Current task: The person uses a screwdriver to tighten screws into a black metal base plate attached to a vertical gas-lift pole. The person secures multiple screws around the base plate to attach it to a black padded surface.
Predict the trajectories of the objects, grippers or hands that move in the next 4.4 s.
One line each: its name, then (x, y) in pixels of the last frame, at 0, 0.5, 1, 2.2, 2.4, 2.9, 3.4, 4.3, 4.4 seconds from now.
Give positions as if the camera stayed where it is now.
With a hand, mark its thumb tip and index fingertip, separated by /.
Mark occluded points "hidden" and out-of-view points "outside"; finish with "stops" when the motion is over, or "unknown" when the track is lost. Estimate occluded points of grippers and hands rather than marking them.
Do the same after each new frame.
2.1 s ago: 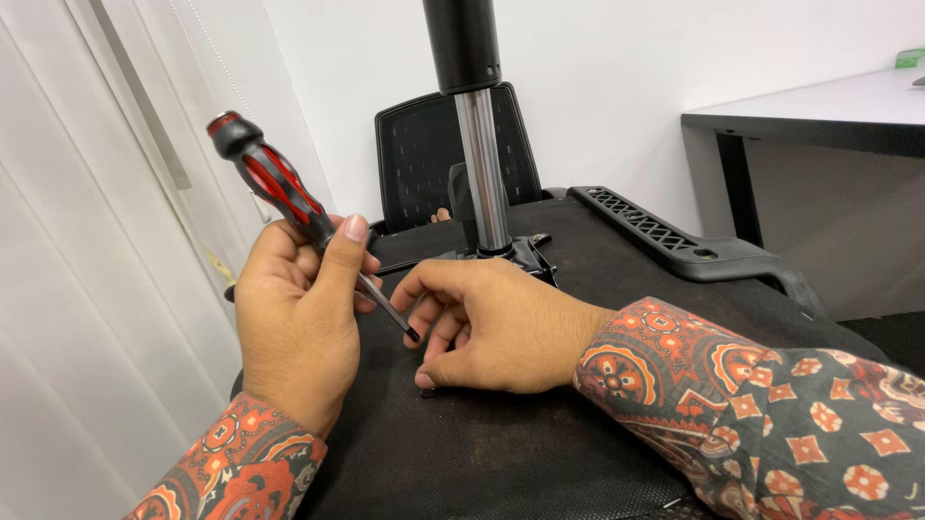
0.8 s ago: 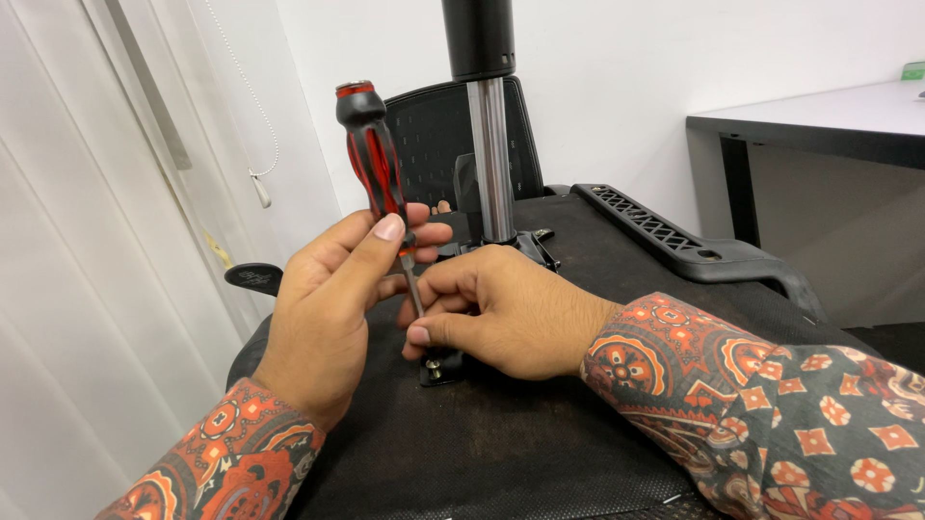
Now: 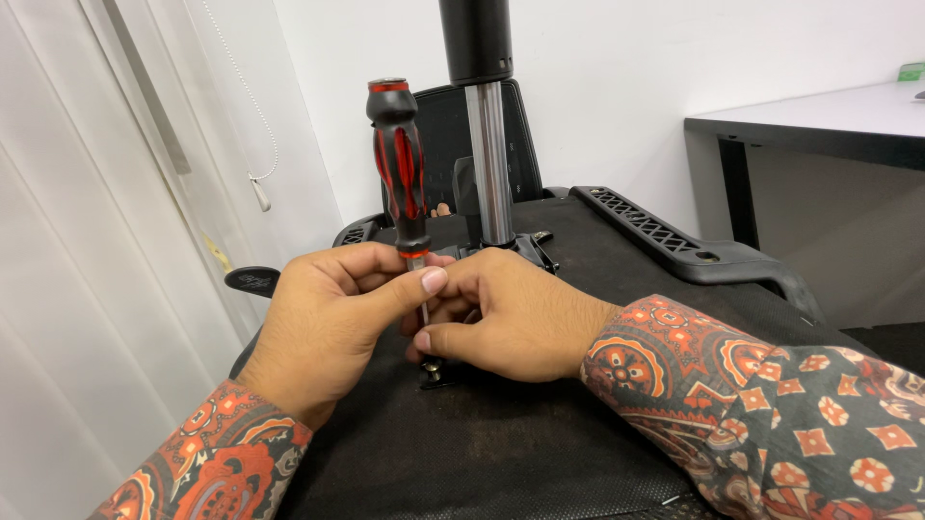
red and black screwdriver: (410, 224) (387, 219) (393, 216) (393, 217) (378, 218) (393, 215) (391, 217) stops
left hand: (429, 275)/(439, 278) (424, 282)/(417, 288) (417, 302)/(446, 308) (420, 312)/(439, 310) (420, 311)/(425, 312) (420, 311)/(423, 321) (416, 295)/(422, 286) (416, 287)/(430, 289) (415, 294)/(425, 298)
right hand: (428, 338)/(418, 341) (386, 223)/(412, 183) (394, 228)/(389, 179) (377, 251)/(384, 194) (365, 253)/(378, 186) (366, 251)/(377, 188) (368, 251)/(373, 230) (368, 243)/(373, 261) (366, 249)/(369, 260)

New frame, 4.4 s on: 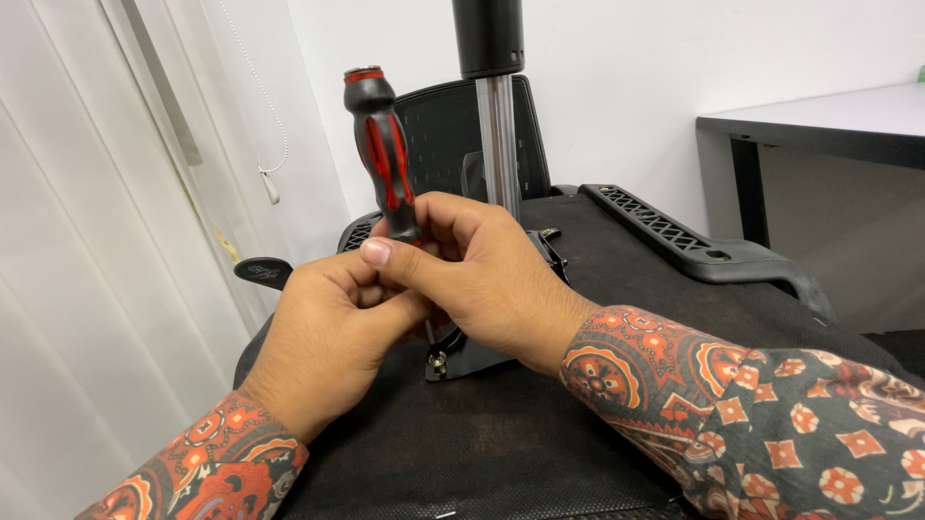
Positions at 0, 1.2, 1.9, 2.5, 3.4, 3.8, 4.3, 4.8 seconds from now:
red and black screwdriver: (400, 214) (430, 204) (438, 202) (525, 136) (628, 158) (626, 162) (646, 153) (644, 143)
small metal screw: (438, 363) hidden hidden hidden hidden hidden hidden (621, 309)
left hand: (427, 287)/(436, 291) (443, 353)/(428, 329) (436, 355)/(419, 342) (445, 323)/(429, 306) (624, 311)/(609, 292) (643, 326)/(627, 307) (631, 334)/(613, 280) (640, 332)/(614, 267)
right hand: (379, 241)/(382, 253) (398, 230)/(402, 241) (406, 224)/(409, 234) (507, 157)/(497, 169) (612, 138)/(607, 159) (611, 147)/(606, 167) (635, 133)/(620, 156) (648, 108)/(624, 139)

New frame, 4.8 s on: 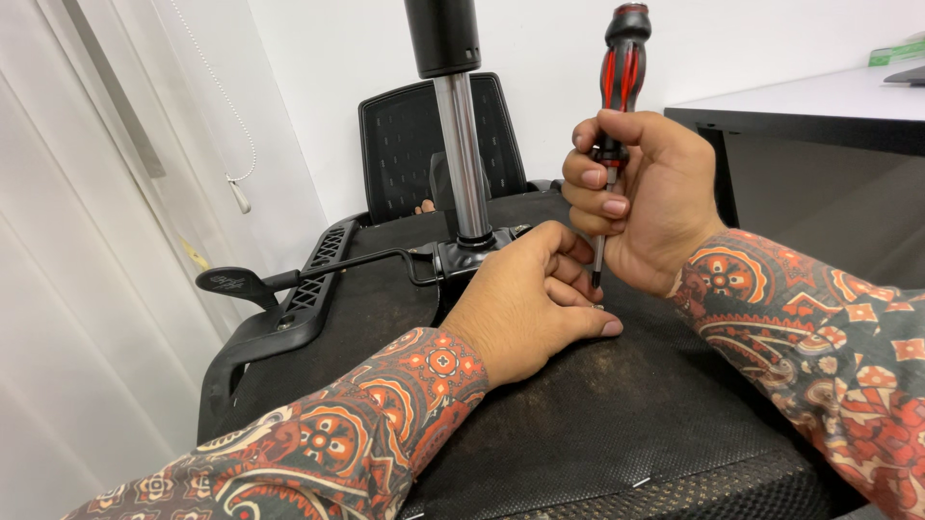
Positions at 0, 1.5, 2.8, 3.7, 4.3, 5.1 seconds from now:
red and black screwdriver: (611, 147) (590, 166) (605, 163) (613, 163) (598, 158) (611, 161)
left hand: (617, 328)/(589, 267) (613, 328)/(588, 267) (608, 296)/(599, 297) (607, 313)/(598, 304) (611, 315)/(598, 305) (609, 322)/(588, 314)
right hand: (614, 114)/(593, 144) (576, 152)/(570, 186) (585, 141)/(552, 158) (625, 66)/(570, 93) (561, 74)/(570, 124) (608, 54)/(583, 108)

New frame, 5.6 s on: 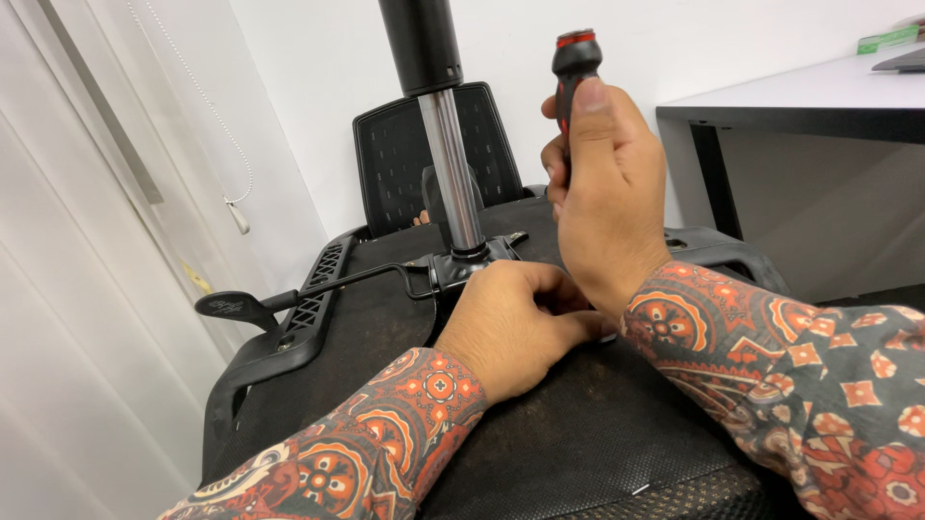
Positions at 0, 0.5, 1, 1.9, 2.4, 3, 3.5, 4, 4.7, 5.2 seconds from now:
red and black screwdriver: (585, 170) (567, 173) (563, 175) (577, 176) (590, 175) (598, 167) (577, 173) (578, 175) (568, 178) (571, 179)
left hand: (602, 330)/(579, 321) (599, 321)/(586, 310) (596, 312)/(587, 306) (596, 300)/(597, 307) (601, 288)/(586, 283) (587, 280)/(584, 272) (578, 274)/(587, 269) (578, 286)/(591, 270) (586, 290)/(585, 279) (587, 286)/(592, 274)
right hand: (587, 87)/(546, 124) (513, 119)/(535, 107) (505, 138)/(526, 119) (576, 78)/(523, 107) (547, 69)/(559, 101) (554, 106)/(562, 131) (539, 135)/(575, 123) (548, 128)/(576, 120) (547, 113)/(564, 117) (592, 97)/(553, 128)

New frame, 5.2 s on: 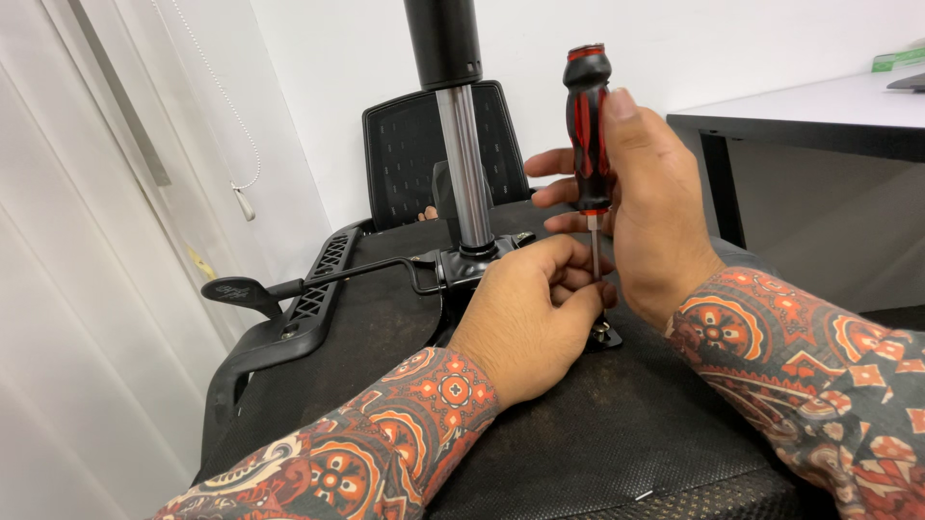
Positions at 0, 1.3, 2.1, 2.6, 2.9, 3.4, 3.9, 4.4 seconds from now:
red and black screwdriver: (594, 183) (592, 188) (593, 190) (572, 199) (571, 201) (568, 201) (581, 196) (585, 198)
left hand: (603, 292)/(608, 280) (608, 285)/(610, 300) (603, 280)/(615, 297) (589, 282)/(595, 294) (586, 277)/(594, 282) (591, 276)/(591, 291) (599, 282)/(605, 300) (599, 288)/(608, 304)
right hand: (624, 102)/(579, 131) (615, 108)/(566, 124) (592, 118)/(551, 132) (559, 146)/(546, 152) (573, 139)/(544, 171) (537, 169)/(541, 174) (543, 165)/(547, 172) (578, 141)/(546, 154)

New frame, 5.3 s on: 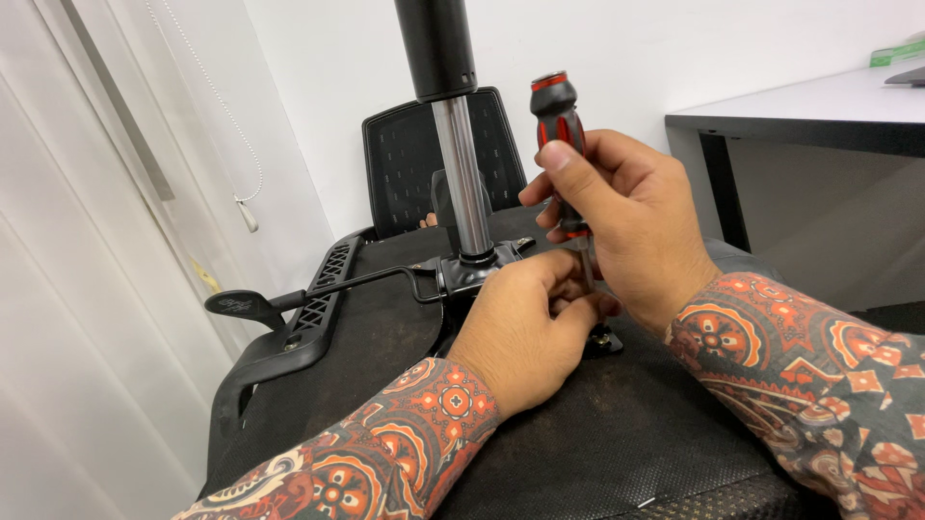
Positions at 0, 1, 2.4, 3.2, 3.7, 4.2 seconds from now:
left hand: (597, 301)/(607, 294) (587, 281)/(581, 291) (588, 285)/(601, 295) (614, 309)/(595, 303) (607, 313)/(590, 308) (595, 276)/(582, 299)
right hand: (549, 152)/(538, 164) (561, 153)/(547, 156) (557, 160)/(544, 162) (547, 160)/(553, 162) (545, 167)/(554, 172) (551, 162)/(550, 183)

